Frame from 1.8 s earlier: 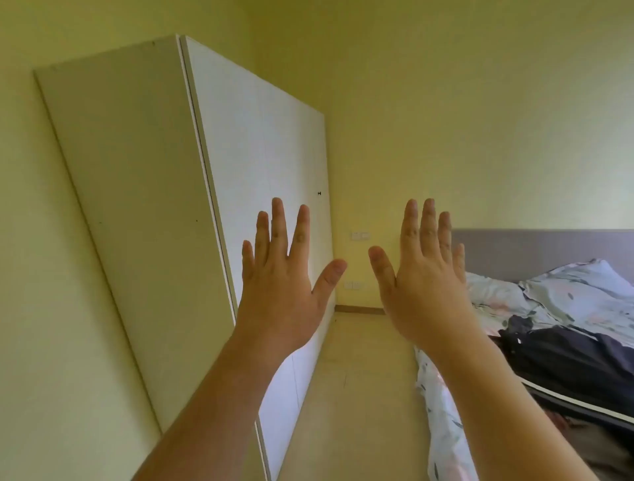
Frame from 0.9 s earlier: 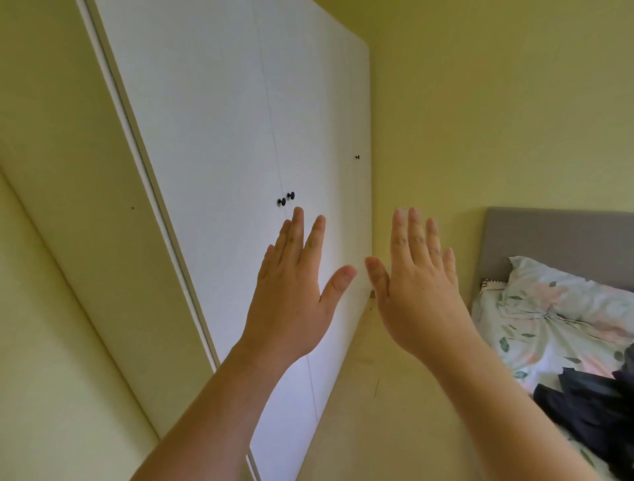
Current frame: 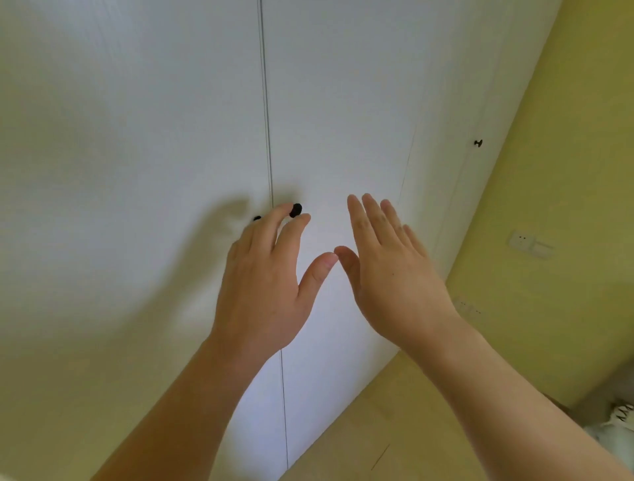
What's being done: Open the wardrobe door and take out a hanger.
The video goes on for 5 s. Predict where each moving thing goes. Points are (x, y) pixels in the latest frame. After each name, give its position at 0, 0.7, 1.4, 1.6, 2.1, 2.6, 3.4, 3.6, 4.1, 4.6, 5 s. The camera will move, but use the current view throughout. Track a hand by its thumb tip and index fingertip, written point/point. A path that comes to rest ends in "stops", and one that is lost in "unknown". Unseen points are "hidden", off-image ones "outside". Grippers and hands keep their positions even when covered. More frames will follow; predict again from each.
white wardrobe door with black knob: (149, 223) (149, 223) (137, 271) (155, 292) (160, 343) outside outside outside stops
white wardrobe door with black knob: (342, 188) (342, 188) (342, 188) (342, 188) (342, 188) (342, 188) (342, 188) (342, 188) (342, 188) (350, 204) (389, 240)
left hand: (326, 249)/(302, 216) (301, 229)/(274, 217) (287, 239)/(284, 232) (306, 259)/(306, 255) (304, 368)/(316, 338) unknown
right hand: (341, 246)/(358, 193) (358, 230)/(347, 195) (359, 241)/(342, 213) (347, 248)/(321, 228) (354, 320)/(335, 334) outside unknown

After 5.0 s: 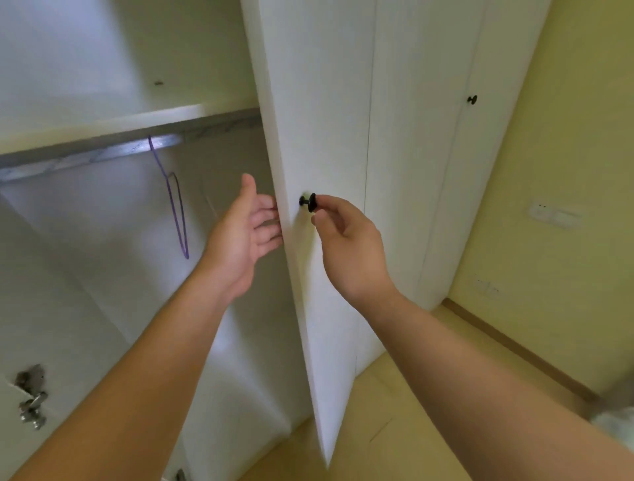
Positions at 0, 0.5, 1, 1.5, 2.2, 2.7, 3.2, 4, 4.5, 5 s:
white wardrobe door with black knob: (322, 203) (401, 190) (452, 168) (444, 178) (367, 231) stops
purple hanger: (176, 203) (176, 203) (176, 203) (176, 203) (176, 203) (175, 202) (213, 197) (233, 177) (350, 247) outside
thin white hanger: (210, 203) (210, 203) (210, 203) (210, 203) (210, 203) (200, 188) (227, 188) (271, 171) (271, 171) hidden
left hand: (248, 177)/(287, 204) (380, 179)/(408, 206) (494, 165)/(507, 185) (500, 160)/(521, 179) (218, 197)/(226, 204) (172, 191)/(163, 190) (219, 180)/(193, 170) (260, 175)/(226, 153) (353, 231)/(346, 226) outside
right hand: (325, 211)/(314, 195) (451, 213)/(438, 197) (561, 198)/(540, 202) (578, 184)/(573, 179) (277, 218)/(283, 222) (228, 222)/(234, 215) (262, 216)/(266, 219) (283, 185)/(283, 206) (397, 284)/(391, 282) outside

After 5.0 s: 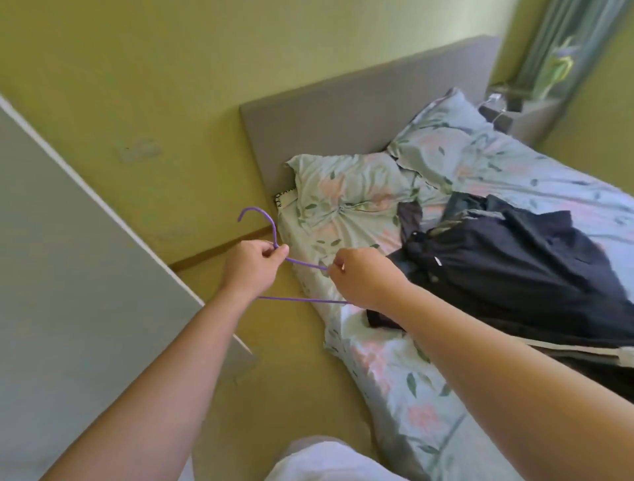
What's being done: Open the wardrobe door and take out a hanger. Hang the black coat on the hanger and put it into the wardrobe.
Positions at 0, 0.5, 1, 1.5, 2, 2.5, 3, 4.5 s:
purple hanger: (285, 276) (457, 269) (493, 375) (476, 379) (498, 374) (591, 359) (567, 327) (489, 292)
black coat with striped sleeves: (520, 278) (520, 278) (520, 278) (519, 270) (523, 265) (519, 291) (532, 300) (390, 297)
left hand: (286, 246)/(279, 267) (469, 266)/(468, 267) (482, 301)/(485, 304) (472, 335)/(469, 333) (468, 300)/(491, 305) (463, 283)/(457, 293) (419, 295)/(411, 304) (367, 233)/(371, 233)
right hand: (335, 263)/(341, 275) (463, 286)/(458, 277) (539, 361)/(498, 373) (512, 379)/(484, 376) (531, 360)/(513, 367) (586, 335)/(556, 339) (518, 304)/(529, 311) (469, 287)/(470, 277)

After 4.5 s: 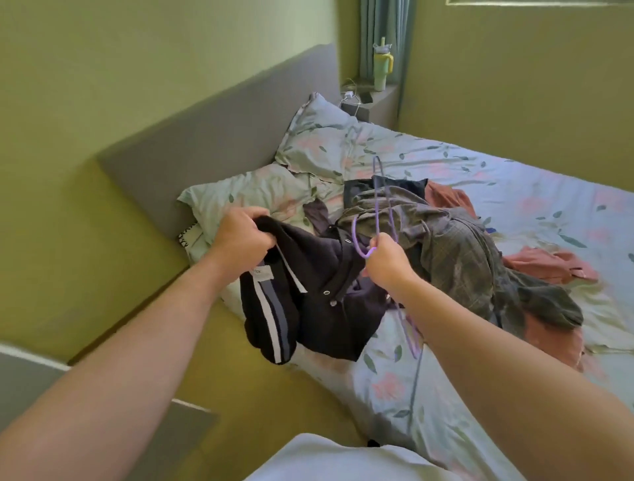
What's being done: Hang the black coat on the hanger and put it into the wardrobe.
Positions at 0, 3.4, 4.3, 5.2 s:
purple hanger: (388, 256) (374, 169) (301, 158) (209, 132)
black coat with striped sleeves: (317, 293) (319, 261) (292, 268) (295, 282)
left hand: (266, 243)/(268, 241) (296, 217)/(300, 208) (212, 161)/(210, 151) (161, 186)/(151, 168)
right hand: (371, 257)/(369, 249) (319, 162)/(338, 151) (336, 179)/(320, 178) (379, 207)/(355, 180)

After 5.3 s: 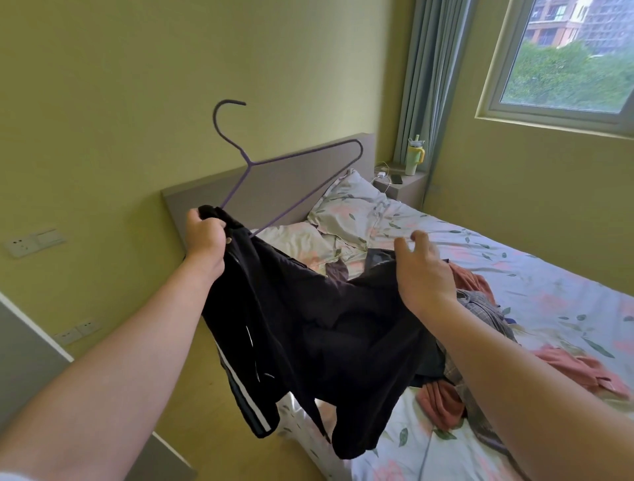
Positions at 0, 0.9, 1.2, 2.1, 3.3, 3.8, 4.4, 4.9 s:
purple hanger: (266, 190) (266, 239) (251, 245) (254, 257) (243, 259) (157, 319) outside outside
black coat with striped sleeves: (317, 332) (311, 332) (300, 326) (297, 323) (285, 343) (240, 374) outside outside
left hand: (221, 228)/(216, 215) (232, 234)/(224, 235) (230, 239)/(223, 236) (265, 223)/(237, 222) (235, 226)/(214, 227) (133, 317)/(134, 356) outside unknown
right hand: (415, 277)/(403, 245) (381, 229)/(379, 235) (374, 211)/(373, 216) (365, 195)/(364, 206) (282, 250)/(294, 256) (205, 290)/(206, 284) outside outside

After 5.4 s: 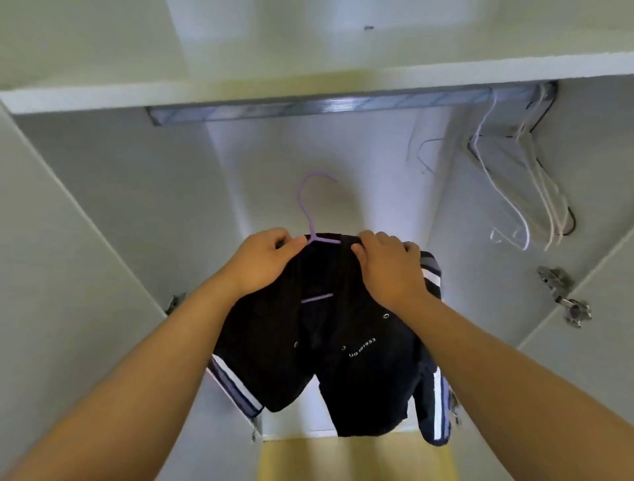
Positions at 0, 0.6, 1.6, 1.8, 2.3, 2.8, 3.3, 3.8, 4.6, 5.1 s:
purple hanger: (315, 263) (226, 217) (213, 168) (214, 174) (214, 176) (216, 175) (216, 175) (216, 175) hidden hidden
black coat with striped sleeves: (327, 332) (246, 307) (233, 251) (235, 253) (237, 248) (240, 237) (237, 236) (234, 238) (218, 269) (209, 291)
left hand: (303, 237)/(288, 259) (194, 234)/(186, 254) (178, 180)/(164, 180) (184, 190)/(170, 191) (208, 217)/(196, 207) (247, 268)/(235, 268) (256, 274)/(243, 272) (271, 343)/(266, 343) (272, 347)/(262, 344) (260, 345)/(256, 349)
right hand: (358, 243)/(362, 244) (253, 185)/(254, 185) (226, 145)/(229, 146) (226, 153)/(229, 156) (231, 174)/(245, 181) (251, 218)/(257, 214) (266, 228)/(271, 231) (295, 294)/(295, 289) (280, 311)/(284, 311) (307, 321)/(305, 327)

